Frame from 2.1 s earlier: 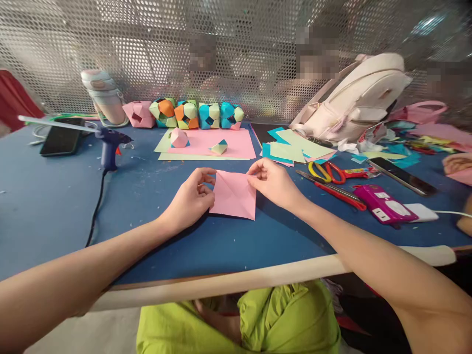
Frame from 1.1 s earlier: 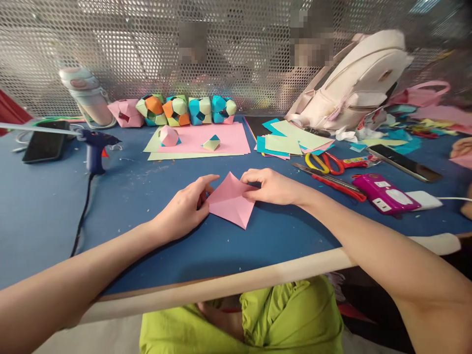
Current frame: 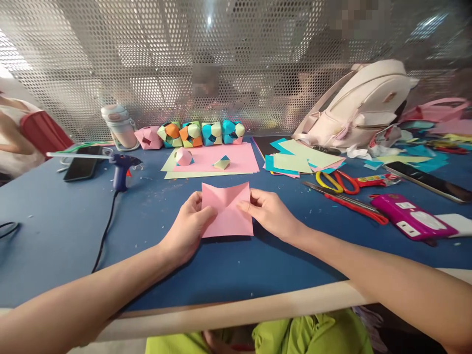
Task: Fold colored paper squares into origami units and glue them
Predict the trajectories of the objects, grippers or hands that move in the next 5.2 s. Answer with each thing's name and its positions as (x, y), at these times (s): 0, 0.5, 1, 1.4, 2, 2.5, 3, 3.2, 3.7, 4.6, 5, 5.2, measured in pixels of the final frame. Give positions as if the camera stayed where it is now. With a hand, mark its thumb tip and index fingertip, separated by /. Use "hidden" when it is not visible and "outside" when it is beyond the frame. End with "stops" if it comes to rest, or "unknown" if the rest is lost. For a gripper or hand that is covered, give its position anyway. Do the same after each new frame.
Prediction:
pink paper square: (227, 209) (225, 213) (226, 214) (230, 218) (234, 227) (231, 226) (230, 227) (230, 226) (230, 227) (232, 240) stops
left hand: (220, 211)/(216, 199) (226, 215)/(228, 198) (226, 217)/(228, 201) (217, 208)/(227, 205) (231, 213)/(230, 224) (232, 212)/(230, 223) (229, 212)/(229, 222) (229, 212)/(228, 223) (228, 215)/(222, 225) (223, 222)/(235, 224) (241, 224)/(237, 227) (240, 223)/(235, 227)
right hand: (236, 203)/(238, 207) (235, 207)/(241, 214) (237, 201)/(247, 212) (236, 201)/(235, 210) (234, 208)/(239, 215) (233, 219)/(235, 214) (239, 209)/(238, 215) (239, 209)/(239, 217) (238, 213)/(238, 215) (245, 222)/(237, 230) stops

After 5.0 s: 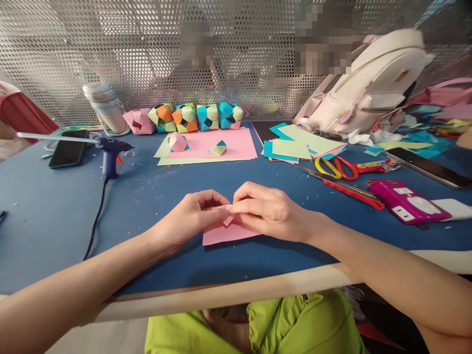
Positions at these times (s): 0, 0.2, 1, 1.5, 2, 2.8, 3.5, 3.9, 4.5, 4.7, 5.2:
pink paper square: (228, 225) (227, 225) (228, 224) (229, 223) (231, 225) (232, 230) (237, 227) (230, 231) (228, 245) (222, 218) (226, 214)
left hand: (236, 210)/(232, 213) (235, 209)/(230, 213) (226, 207)/(226, 213) (226, 208)/(226, 214) (228, 210)/(227, 216) (230, 214)/(229, 220) (227, 220)/(235, 211) (225, 214)/(232, 212) (228, 222)/(237, 218) (222, 205)/(225, 199) (216, 202)/(219, 200)
right hand: (240, 214)/(229, 219) (240, 210)/(228, 217) (234, 210)/(232, 210) (232, 209)/(233, 217) (230, 202)/(232, 209) (232, 217)/(244, 230) (237, 214)/(240, 224) (232, 213)/(235, 222) (232, 224)/(231, 228) (231, 210)/(229, 194) (237, 201)/(238, 200)

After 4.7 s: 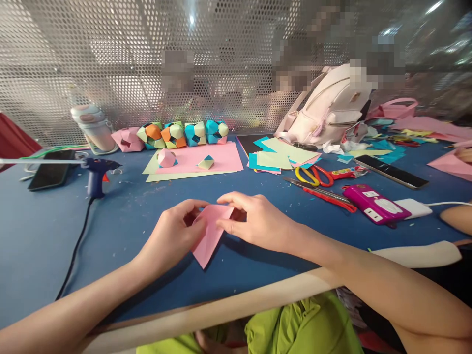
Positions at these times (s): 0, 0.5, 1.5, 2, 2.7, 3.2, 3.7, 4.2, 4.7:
pink paper square: (210, 232) (214, 227) (215, 236) (216, 236) (214, 232) (216, 232) stops
left hand: (209, 219)/(213, 213) (204, 217)/(207, 214) (206, 226)/(209, 225) (206, 225)/(208, 225) (204, 222)/(207, 223) (203, 222)/(207, 223) (207, 222)/(210, 221) (210, 219)/(214, 221) (205, 222)/(209, 222)
right hand: (217, 223)/(216, 208) (223, 214)/(224, 213) (218, 214)/(215, 218) (223, 214)/(220, 225) (220, 214)/(209, 216) (208, 217)/(211, 220) (208, 218)/(216, 219) (208, 220)/(220, 222) (210, 217)/(217, 220)

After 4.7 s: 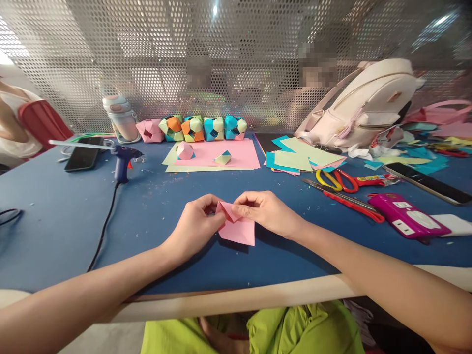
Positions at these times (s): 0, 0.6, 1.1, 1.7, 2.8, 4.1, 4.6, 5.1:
pink paper square: (237, 224) (237, 223) (235, 226) (237, 224) (236, 228) (242, 235) (235, 218) (234, 215)
left hand: (222, 214)/(226, 215) (224, 214)/(226, 215) (222, 215)/(226, 215) (225, 216)/(226, 216) (225, 215)/(221, 220) (230, 217)/(226, 225) (223, 216)/(222, 217) (226, 212)/(219, 214)
right hand: (230, 210)/(233, 213) (228, 208)/(235, 213) (229, 207)/(235, 214) (233, 205)/(240, 216) (230, 214)/(238, 221) (229, 213)/(232, 218) (236, 206)/(234, 211) (237, 203)/(229, 203)

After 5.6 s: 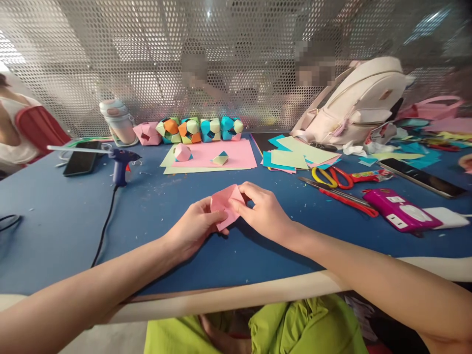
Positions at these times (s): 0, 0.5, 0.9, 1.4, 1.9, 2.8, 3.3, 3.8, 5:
pink paper square: (226, 206) (223, 213) (222, 212) (225, 213) (228, 214) (228, 216) (228, 213) (228, 212) (226, 204)
left hand: (234, 215)/(231, 209) (236, 213)/(235, 214) (235, 213)/(235, 212) (235, 216)/(233, 214) (226, 201)/(227, 210) (223, 200)/(228, 205) (227, 202)/(228, 202) (223, 199)/(231, 198) (220, 202)/(223, 194)
right hand: (235, 199)/(243, 208) (238, 203)/(226, 209) (234, 205)/(229, 207) (232, 204)/(228, 204) (233, 203)/(234, 211) (240, 206)/(227, 209) (231, 204)/(230, 210) (231, 200)/(232, 210) (237, 194)/(241, 211)

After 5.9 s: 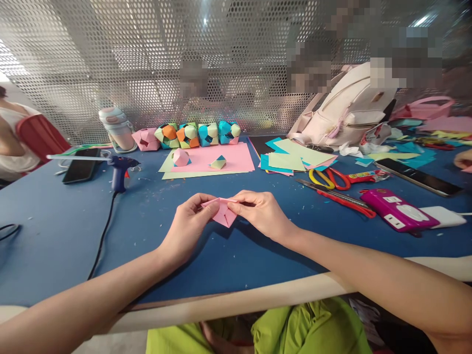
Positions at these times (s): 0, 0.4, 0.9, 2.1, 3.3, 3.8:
pink paper square: (225, 211) (222, 215) (224, 223) (221, 217) (228, 226) (228, 225)
left hand: (221, 203)/(221, 205) (222, 205)/(220, 209) (227, 211)/(226, 217) (216, 202)/(224, 207) (218, 224)/(213, 227) (221, 220)/(215, 228)
right hand: (228, 204)/(224, 208) (231, 201)/(231, 216) (228, 212)/(232, 223) (233, 212)/(237, 224) (225, 214)/(226, 223) (224, 212)/(226, 218)

